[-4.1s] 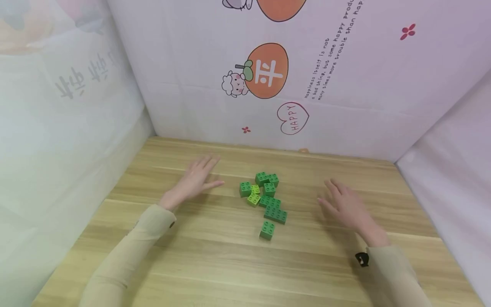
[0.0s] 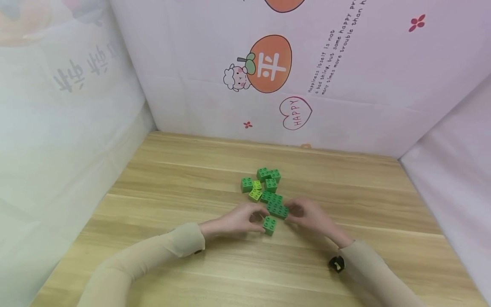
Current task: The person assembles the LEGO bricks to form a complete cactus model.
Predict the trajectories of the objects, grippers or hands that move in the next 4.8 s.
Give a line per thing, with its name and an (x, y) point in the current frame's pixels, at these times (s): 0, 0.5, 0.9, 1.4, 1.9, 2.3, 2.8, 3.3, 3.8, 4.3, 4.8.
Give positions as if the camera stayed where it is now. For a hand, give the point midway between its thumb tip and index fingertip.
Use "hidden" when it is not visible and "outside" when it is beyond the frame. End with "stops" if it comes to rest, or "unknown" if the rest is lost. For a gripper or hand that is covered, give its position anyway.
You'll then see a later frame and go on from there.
left hand: (273, 224) (272, 223) (270, 222) (267, 217) stops

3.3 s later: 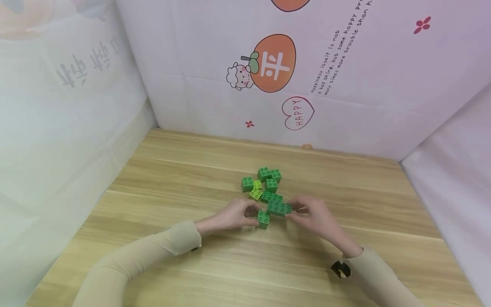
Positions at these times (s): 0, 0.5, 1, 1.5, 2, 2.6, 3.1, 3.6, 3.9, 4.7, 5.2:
long dark green brick: (280, 208) (276, 210) (273, 212) stops
right hand: (291, 211) (287, 213) (285, 216) (284, 216) (283, 217) (282, 217) (279, 216) stops

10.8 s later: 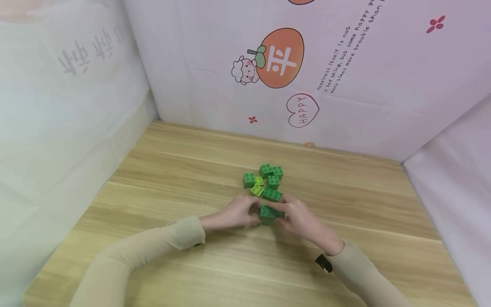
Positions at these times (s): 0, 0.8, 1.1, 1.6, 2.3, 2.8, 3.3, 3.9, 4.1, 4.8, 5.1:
left hand: (267, 216) (267, 216) (267, 216) (266, 217) (259, 203) (257, 194) (258, 189) (262, 194) (261, 192) (259, 190) (264, 198)

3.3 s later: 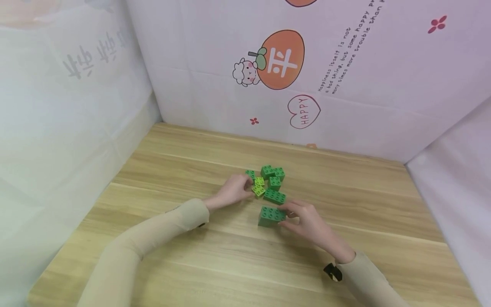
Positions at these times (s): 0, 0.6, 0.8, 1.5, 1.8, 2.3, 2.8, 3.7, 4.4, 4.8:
lime green square brick: (259, 191) (259, 190) (259, 190) (257, 190) (260, 198) (266, 206) (267, 209) stops
left hand: (259, 190) (263, 195) (262, 193) (260, 191) (265, 199) (270, 207) (271, 209) stops

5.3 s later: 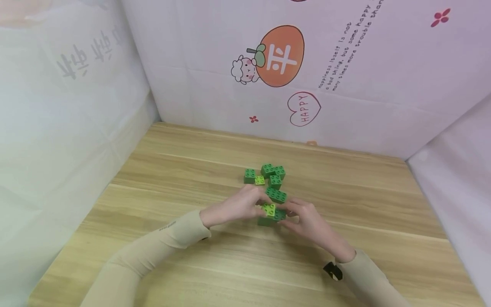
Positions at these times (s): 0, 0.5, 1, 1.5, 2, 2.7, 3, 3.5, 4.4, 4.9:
left hand: (275, 211) (275, 210) (273, 210) (272, 203) (274, 194) (274, 193) (273, 196) (275, 197) (273, 197) (268, 194)

